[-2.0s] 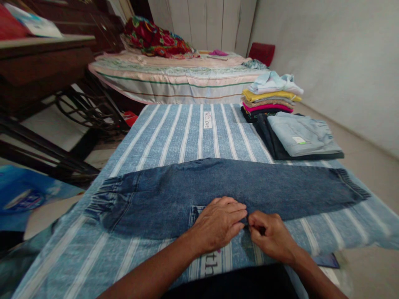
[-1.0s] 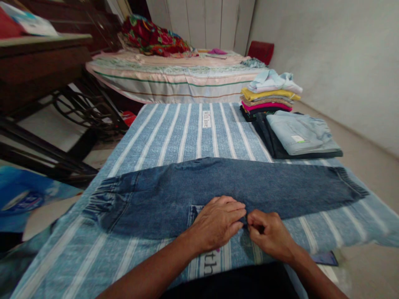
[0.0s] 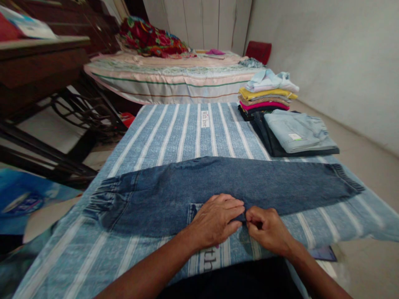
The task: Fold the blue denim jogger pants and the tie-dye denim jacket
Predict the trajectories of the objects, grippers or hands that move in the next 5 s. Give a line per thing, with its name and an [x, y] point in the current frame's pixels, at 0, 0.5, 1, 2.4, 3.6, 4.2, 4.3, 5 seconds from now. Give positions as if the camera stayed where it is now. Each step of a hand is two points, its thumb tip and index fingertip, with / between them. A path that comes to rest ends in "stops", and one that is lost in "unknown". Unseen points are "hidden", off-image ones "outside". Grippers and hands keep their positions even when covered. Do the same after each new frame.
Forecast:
left hand: [239, 225]/[246, 214] [239, 227]/[246, 215] [238, 227]/[245, 216] [240, 219]/[246, 214] [236, 215]/[244, 192] [236, 217]/[245, 193] [236, 217]/[244, 194] [236, 221]/[245, 213]
right hand: [253, 224]/[254, 229] [253, 224]/[253, 228] [252, 224]/[254, 227] [248, 225]/[245, 220] [246, 216]/[239, 203] [246, 217]/[238, 204] stops

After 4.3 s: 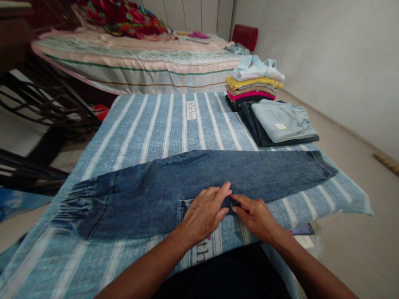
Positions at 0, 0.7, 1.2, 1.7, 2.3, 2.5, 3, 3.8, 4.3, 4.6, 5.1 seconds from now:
blue denim jogger pants: [204, 181] [204, 183] [205, 186] [201, 187] [196, 190] [197, 188] [198, 186] [200, 176] [202, 171] [202, 170] [203, 167]
left hand: [226, 210]/[233, 187] [226, 214]/[234, 206] [227, 216]/[235, 206] [228, 219]/[230, 213] [192, 237]/[185, 199] [193, 231]/[195, 207] [190, 230]/[201, 215] [178, 193]/[192, 192] [180, 170]/[185, 169] [210, 180]/[217, 177] [226, 167]/[227, 159]
right hand: [235, 208]/[228, 197] [233, 209]/[229, 200] [240, 205]/[237, 194] [223, 206]/[219, 190] [209, 217]/[207, 196] [212, 221]/[207, 196] [230, 215]/[216, 207] [233, 192]/[225, 189] [227, 172]/[227, 174] [227, 170]/[227, 172] [226, 167]/[227, 168]

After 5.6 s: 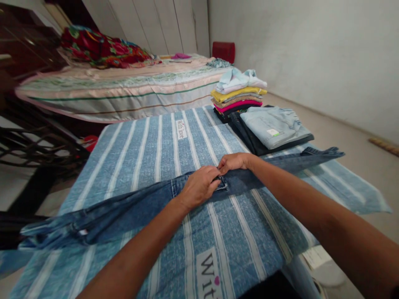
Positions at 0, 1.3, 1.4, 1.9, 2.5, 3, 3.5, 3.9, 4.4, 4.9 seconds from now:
left hand: [220, 183]/[223, 179] [218, 180]/[226, 183] [218, 180]/[225, 183] [219, 181]/[222, 184] [224, 181]/[223, 179] [224, 182]/[223, 182] [222, 189]/[226, 183] [223, 190]/[226, 182] [224, 191]/[225, 167] [224, 193]/[220, 160]
right hand: [220, 177]/[221, 178] [222, 186]/[224, 188] [223, 185]/[223, 188] [220, 183]/[224, 189] [224, 187]/[226, 191] [231, 190]/[224, 187] [230, 190]/[226, 192] [231, 196]/[229, 198] [228, 186]/[222, 184] [227, 192]/[218, 176]

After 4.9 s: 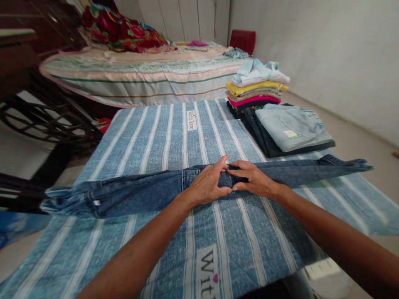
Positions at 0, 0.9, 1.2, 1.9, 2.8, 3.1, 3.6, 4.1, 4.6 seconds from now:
left hand: [230, 191]/[229, 156] [205, 191]/[202, 173] [205, 188]/[202, 172] [232, 188]/[226, 173] [231, 188]/[226, 171] [230, 193]/[231, 174] [217, 201]/[207, 175] [216, 201]/[207, 178] [233, 186]/[227, 174]
right hand: [233, 190]/[225, 172] [233, 190]/[226, 173] [232, 190]/[226, 173] [233, 192]/[226, 172] [221, 163]/[211, 163] [214, 168]/[206, 163] [207, 174]/[203, 170] [215, 166]/[206, 163] [228, 162]/[221, 161]

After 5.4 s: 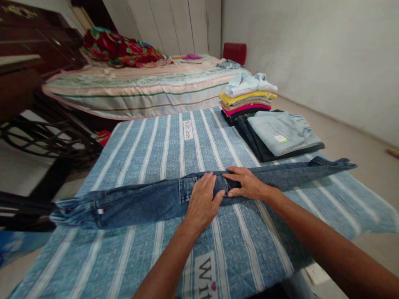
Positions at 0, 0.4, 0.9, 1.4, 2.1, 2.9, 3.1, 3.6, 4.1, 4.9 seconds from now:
blue denim jogger pants: [204, 189] [207, 189] [206, 189] [206, 191] [205, 207] [207, 215] stops
left hand: [220, 192]/[217, 177] [209, 192]/[200, 180] [209, 193]/[203, 178] [208, 197]/[205, 186] [190, 236]/[198, 238] [179, 269]/[202, 244] [195, 268]/[203, 252] [237, 241]/[240, 229] [245, 242]/[241, 226] [246, 242]/[242, 226]
right hand: [227, 197]/[222, 176] [227, 197]/[222, 176] [226, 198]/[219, 175] [228, 198]/[224, 179] [237, 213]/[241, 220] [248, 241]/[244, 239] [252, 241]/[243, 239] [257, 246]/[243, 241] [247, 226]/[240, 215] [232, 212]/[234, 216]

